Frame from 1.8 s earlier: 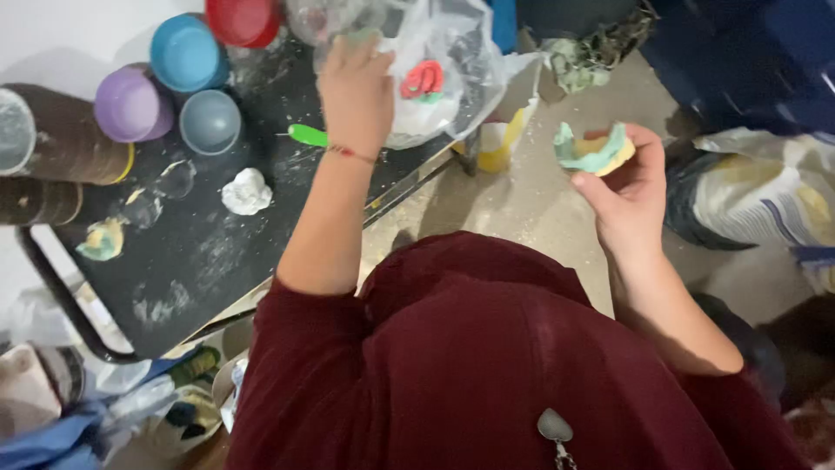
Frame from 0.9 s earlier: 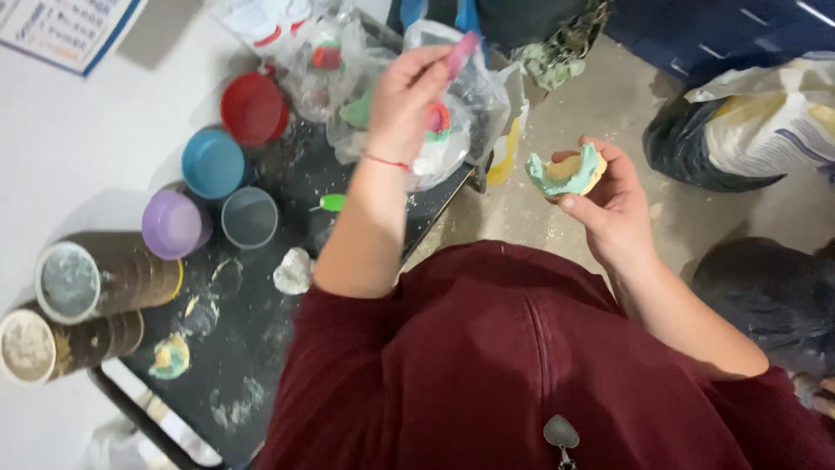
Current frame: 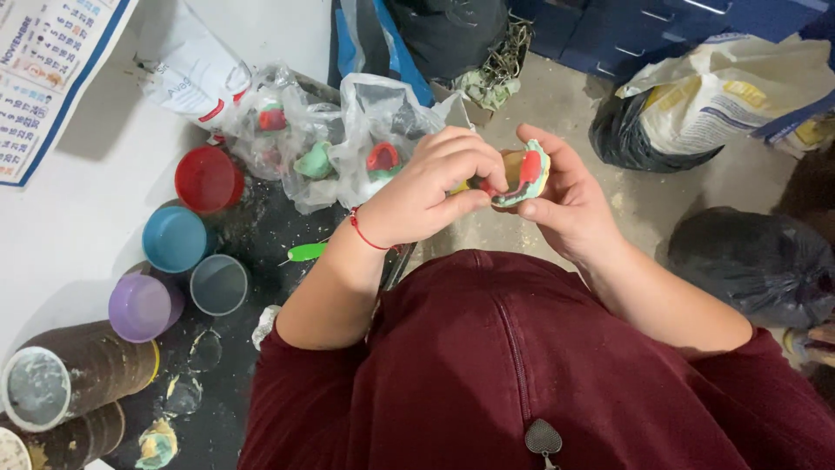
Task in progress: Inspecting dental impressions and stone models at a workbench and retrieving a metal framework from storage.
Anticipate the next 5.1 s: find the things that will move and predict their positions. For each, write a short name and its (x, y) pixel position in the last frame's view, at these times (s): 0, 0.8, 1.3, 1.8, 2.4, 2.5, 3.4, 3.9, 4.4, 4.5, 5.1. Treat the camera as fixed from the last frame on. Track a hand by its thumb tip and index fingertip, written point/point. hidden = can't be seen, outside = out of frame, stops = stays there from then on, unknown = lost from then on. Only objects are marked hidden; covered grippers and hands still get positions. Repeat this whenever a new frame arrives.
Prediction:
green and yellow horseshoe-shaped lower dental model: (524, 180) (507, 182) (496, 173) (483, 174) (498, 197) (502, 196) (521, 181) (537, 172) (539, 191) (536, 194) (532, 191)
metal denture framework with red wax blocks: (518, 181) (500, 183) (489, 165) (477, 163) (498, 194) (503, 193) (521, 178) (535, 166) (538, 172) (535, 175) (528, 175)
green upper dental model with red wax rim: (382, 161) (382, 161) (382, 161) (386, 158) (389, 156) (392, 158) (431, 100) (492, 110) (532, 168) (528, 172) (517, 172)
left hand: (500, 196)/(495, 192) (479, 203)/(486, 195) (464, 197)/(475, 181) (460, 221)/(444, 146) (404, 173)/(384, 149) (403, 176)/(386, 149) (439, 110)/(430, 69) (503, 118)/(496, 75) (523, 190)/(536, 136) (518, 191)/(531, 138) (490, 197)/(501, 136)
right hand: (519, 209)/(526, 133) (508, 211)/(498, 136) (499, 200)/(485, 134) (487, 201)/(486, 147) (503, 220)/(507, 174) (509, 219)/(512, 173) (525, 204)/(534, 163) (533, 196)/(550, 155) (528, 216)/(543, 173) (524, 220)/(544, 177) (514, 213)/(551, 182)

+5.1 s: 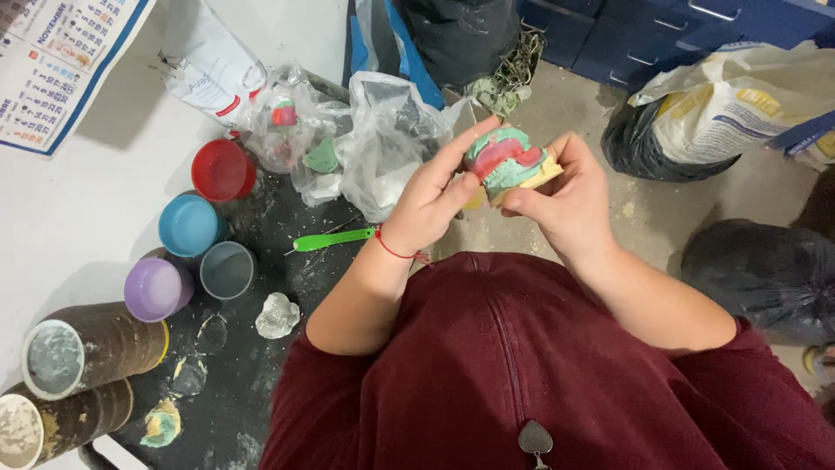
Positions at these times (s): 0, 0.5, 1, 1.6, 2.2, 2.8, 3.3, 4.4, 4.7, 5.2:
green and yellow horseshoe-shaped lower dental model: (522, 176) (523, 180) (509, 177) (485, 193) (478, 208) (395, 167) (389, 168) (410, 155) stops
metal denture framework with red wax blocks: (518, 161) (517, 166) (507, 160) (480, 176) (472, 197) (389, 163) hidden hidden hidden hidden
green upper dental model with red wax rim: (497, 148) (496, 154) (487, 147) (478, 157) (471, 183) (386, 152) (384, 160) (407, 141) stops
left hand: (477, 177)/(490, 120) (479, 181)/(491, 131) (511, 213)/(466, 108) (490, 206)/(468, 133) (476, 205)/(466, 162) (372, 258)/(360, 240) (355, 281)/(342, 268) (300, 279)/(284, 269) (281, 301)/(270, 292) (242, 345)/(238, 334)
right hand: (503, 197)/(542, 170) (498, 205)/(553, 172) (503, 191)/(530, 161) (488, 220)/(499, 123) (481, 220)/(467, 155) (406, 170)/(383, 141) (400, 178)/(385, 161) (523, 172)/(524, 138) (511, 174)/(508, 147) (509, 192)/(510, 171)

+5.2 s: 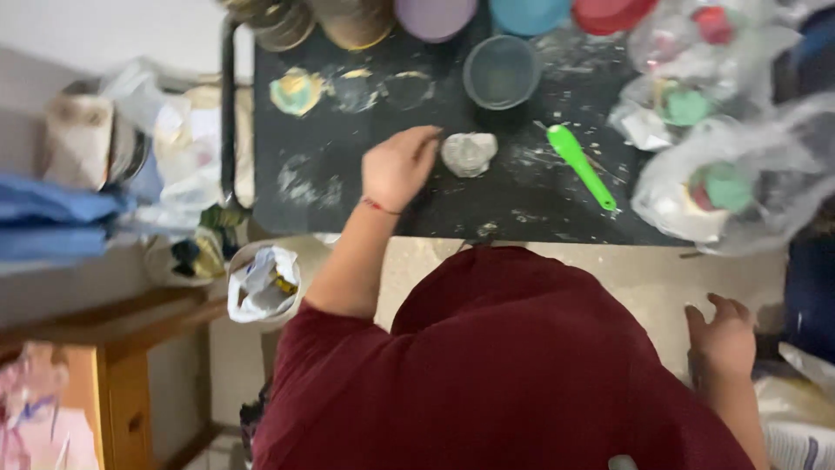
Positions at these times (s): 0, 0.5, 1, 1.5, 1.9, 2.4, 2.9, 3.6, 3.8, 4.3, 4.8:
thin metal plaster knife: (590, 159) (590, 159) (590, 159) (590, 159) hidden hidden hidden (559, 153) (576, 140) (500, 227) (357, 243)
left hand: (431, 144)/(438, 132) (291, 116)/(287, 59) (280, 106)/(311, 75) (288, 119)/(287, 51) (263, 284)/(265, 296) (216, 412)/(239, 416) (211, 386)/(214, 403) (259, 376)/(263, 380) (266, 367)/(269, 370) (257, 310)/(263, 309) (199, 243)/(201, 238)
right hand: (689, 309)/(710, 297) (688, 344)/(687, 359) (670, 322)/(686, 314) (635, 314)/(651, 302) (588, 301)/(606, 310) (531, 270)/(526, 262) (414, 299)/(414, 307) (594, 186)/(596, 166) (580, 183)/(584, 173) (508, 191)/(534, 230) (327, 223)/(346, 244)

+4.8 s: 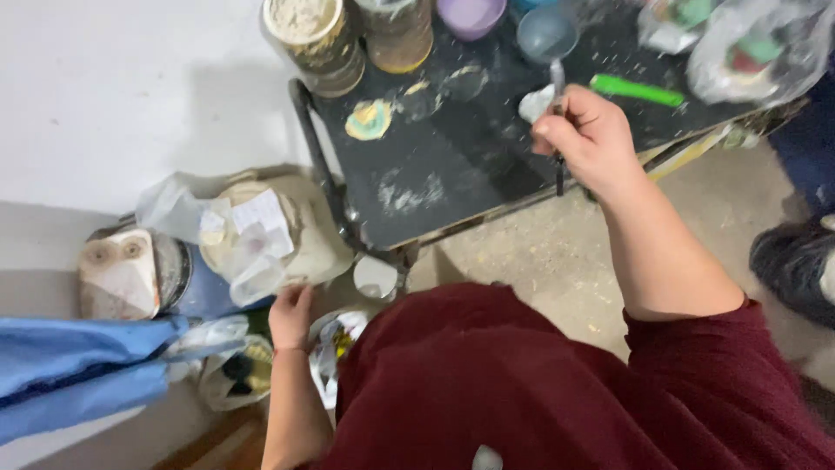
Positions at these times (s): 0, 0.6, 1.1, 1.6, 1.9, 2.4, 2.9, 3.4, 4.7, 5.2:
green dental cast with rough yellow base: (369, 120) (369, 120) (369, 120) (369, 120) (369, 120) (369, 120) (369, 120) (341, 116) (412, 156) (336, 223)
thin metal plaster knife: (558, 128) (460, 184) (458, 148) (439, 130) (475, 145) (448, 168) (472, 148) (419, 122) hidden (482, 165)
left hand: (309, 289)/(306, 288) (340, 170)/(308, 159) (337, 174)/(307, 158) (339, 173)/(306, 155) (337, 172)/(305, 155) (342, 166)/(326, 169) (334, 149)/(321, 162) (331, 155)/(315, 165) (432, 183)/(399, 127) (363, 244)/(306, 203)
right hand: (529, 118)/(547, 134) (455, 198)/(457, 176) (455, 145)/(474, 152) (441, 129)/(461, 130) (476, 149)/(490, 143) (454, 169)/(461, 165) (475, 149)/(496, 156) (431, 122)/(434, 133) (435, 173)/(455, 159) (476, 168)/(465, 141)

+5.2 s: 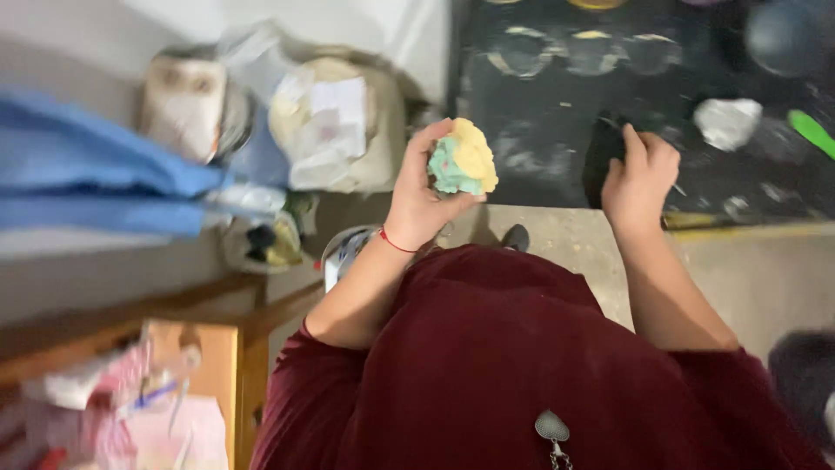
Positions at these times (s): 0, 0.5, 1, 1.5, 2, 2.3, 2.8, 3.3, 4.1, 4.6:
green dental cast with rough yellow base: (462, 159) (362, 336) outside outside outside outside outside outside (527, 335) outside
wooden desk drawer: hidden hidden outside (224, 467) (258, 467) (283, 423) (273, 443) (240, 449) hidden hidden
yellow utility knife: hidden hidden hidden hidden outside outside outside (263, 434) (691, 363) outside
left hand: (487, 195)/(448, 126) (400, 336)/(339, 320) outside outside outside outside outside outside (549, 377)/(515, 302) outside
right hand: (616, 157)/(626, 123) (420, 233)/(418, 230) (320, 378)/(311, 375) (285, 423)/(258, 423) (321, 455)/(321, 442) (309, 449)/(300, 435) (311, 449)/(312, 423) (290, 425)/(293, 405) (649, 340)/(644, 323) (810, 440)/(806, 431)

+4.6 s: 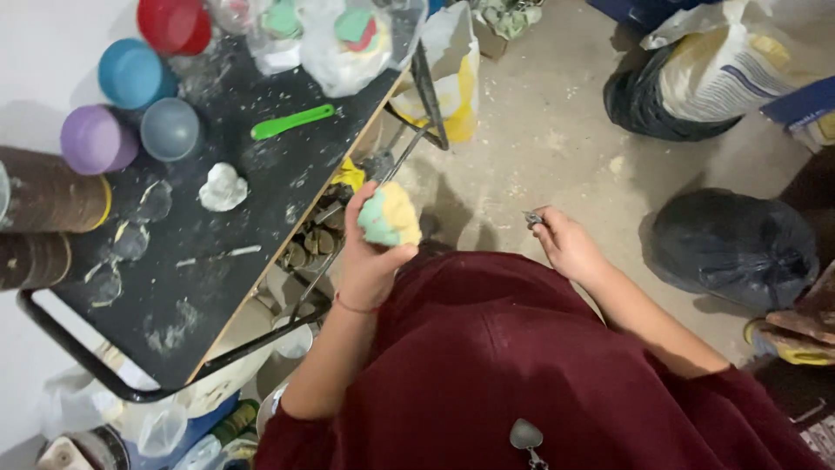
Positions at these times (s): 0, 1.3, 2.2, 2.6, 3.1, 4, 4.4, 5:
green dental cast with rough yellow base: (389, 217) outside outside outside outside outside outside outside
yellow utility knife: (538, 221) outside outside outside outside outside hidden hidden
left hand: (420, 253)/(371, 189) outside outside outside/(445, 4) outside outside outside outside
right hand: (533, 228)/(530, 221) outside outside outside outside outside outside outside

